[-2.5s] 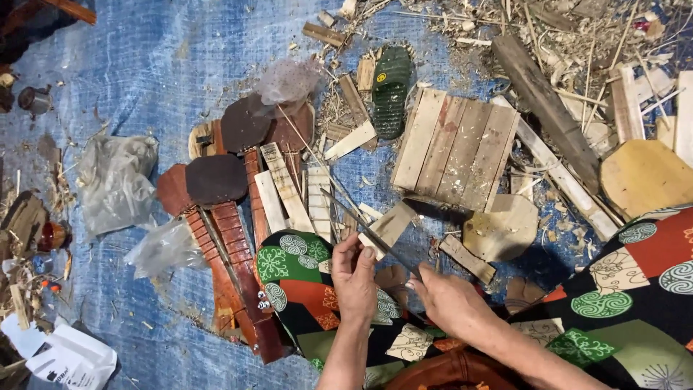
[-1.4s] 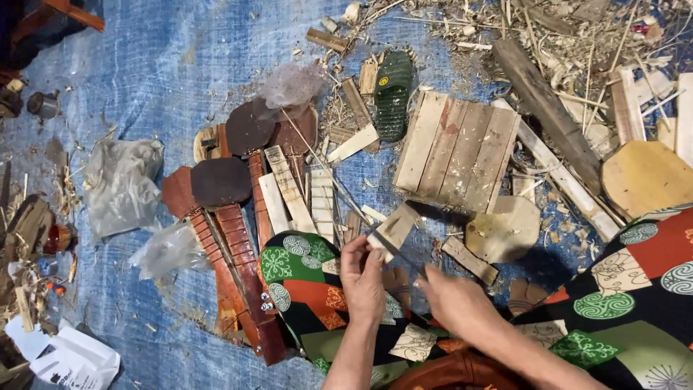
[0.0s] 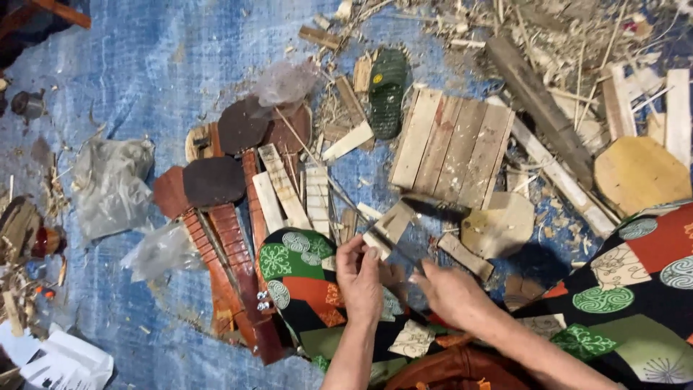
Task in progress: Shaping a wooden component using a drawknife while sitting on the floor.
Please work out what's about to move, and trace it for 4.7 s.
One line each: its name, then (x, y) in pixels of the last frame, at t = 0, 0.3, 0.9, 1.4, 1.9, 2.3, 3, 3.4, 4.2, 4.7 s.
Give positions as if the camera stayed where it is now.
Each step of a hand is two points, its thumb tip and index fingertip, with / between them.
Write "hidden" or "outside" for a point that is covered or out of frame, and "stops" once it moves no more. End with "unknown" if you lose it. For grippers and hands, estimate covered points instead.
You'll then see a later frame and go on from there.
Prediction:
right hand: (420, 283)/(423, 282) (419, 291)/(422, 292) (421, 286)/(424, 291) (420, 284)/(424, 289) (421, 277)/(427, 267) (425, 292)/(428, 292) (423, 286)/(429, 291) (423, 280)/(429, 288) (423, 280)/(424, 289) (425, 276)/(431, 263)

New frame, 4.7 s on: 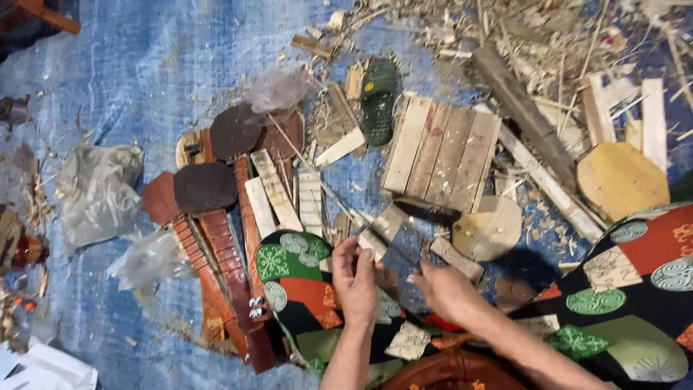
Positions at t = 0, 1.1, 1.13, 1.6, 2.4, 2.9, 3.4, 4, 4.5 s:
long dark-bladed knife: (392, 243) (378, 239) (375, 238) (392, 237) (393, 235) (393, 238) (396, 236) (375, 237) (393, 233)
right hand: (419, 279)/(425, 266) (417, 291)/(423, 294) (419, 297)/(424, 296) (417, 279)/(422, 289) (414, 276)/(421, 286) (418, 275)/(418, 282) (424, 282)/(423, 268) (416, 289)/(425, 293) (415, 277)/(421, 286)

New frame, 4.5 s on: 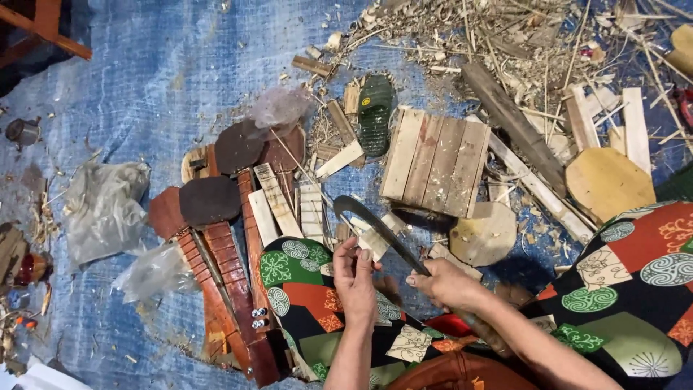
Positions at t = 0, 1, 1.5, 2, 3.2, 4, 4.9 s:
long dark-bladed knife: (391, 238) (388, 252) (392, 240) (392, 246) (374, 240) (389, 232) (377, 235)
small pale wooden slat: (381, 236) (378, 236) (379, 236) (378, 236) (379, 232) (372, 225) (356, 209)
left hand: (369, 252)/(357, 237) (367, 253)/(358, 238) (367, 252)/(357, 237) (366, 253)/(356, 238) (366, 251)/(356, 236) (376, 243)/(351, 214) (343, 223)/(323, 199)
right hand: (413, 281)/(419, 289) (418, 284)/(423, 291) (413, 279)/(416, 288) (420, 277)/(424, 285) (415, 293)/(421, 294) (414, 270)/(413, 256) (404, 278)/(409, 275)

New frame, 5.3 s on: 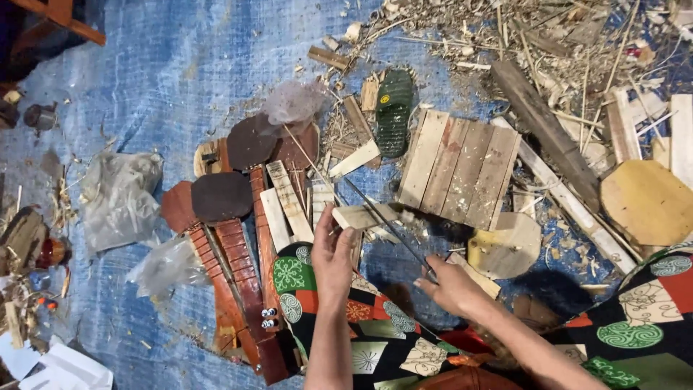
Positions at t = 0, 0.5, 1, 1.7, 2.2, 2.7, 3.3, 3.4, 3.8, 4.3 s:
long dark-bladed knife: (396, 233) (400, 239) (387, 243) (383, 244) (390, 240) (402, 237) (381, 235) (378, 239) (374, 243) (405, 240)
left hand: (351, 233)/(330, 205) (352, 245)/(333, 218) (349, 244)/(327, 220) (346, 240)/(324, 216) (343, 239)/(322, 215) (346, 241)/(322, 214) (345, 235)/(323, 214) (348, 236)/(325, 214) (344, 239)/(322, 215) (323, 237)/(308, 217)
right hand: (423, 283)/(425, 276) (427, 287)/(430, 270) (419, 292)/(422, 279) (419, 301)/(422, 292) (424, 292)/(427, 279) (424, 288)/(426, 284) (420, 302)/(428, 290) (415, 298)/(422, 293) (415, 304)/(425, 297) (422, 290)/(430, 282)

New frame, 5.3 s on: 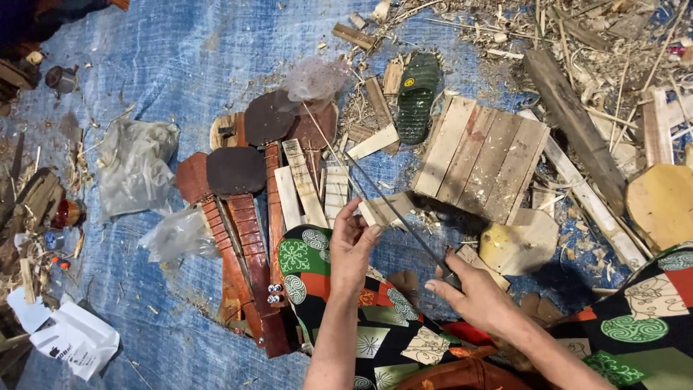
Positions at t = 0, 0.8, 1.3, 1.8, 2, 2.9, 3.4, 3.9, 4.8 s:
long dark-bladed knife: (404, 221) (402, 229) (403, 228) (387, 234) (389, 232) (391, 230) (385, 226) (392, 236) (393, 235)
left hand: (379, 230)/(359, 199) (369, 227)/(356, 205) (364, 227)/(352, 208) (357, 225)/(347, 207) stops
right hand: (432, 284)/(439, 278) (432, 291)/(436, 289) (431, 289)/(438, 275) (421, 291)/(428, 291) (423, 295)/(432, 294) (422, 295)/(434, 288) (426, 305)/(439, 297) (421, 297)/(434, 291) (423, 292)/(433, 286)

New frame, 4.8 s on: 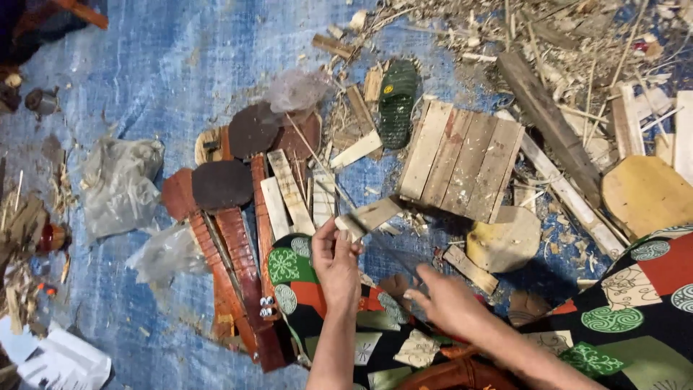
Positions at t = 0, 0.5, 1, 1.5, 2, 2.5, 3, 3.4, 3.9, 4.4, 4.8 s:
long dark-bladed knife: (381, 245) (375, 247) (378, 237) (387, 242) (392, 235) (391, 237) (384, 251) (379, 239) (375, 247) (379, 250) (385, 243)
right hand: (413, 300)/(423, 293) (412, 310)/(425, 305) (415, 304)/(426, 291) (417, 296)/(422, 290) (423, 295)/(427, 282) (423, 296)/(428, 293) (417, 304)/(422, 293) (420, 309)/(432, 303) (417, 318)/(429, 304) (417, 309)/(426, 300) (417, 300)/(424, 291)

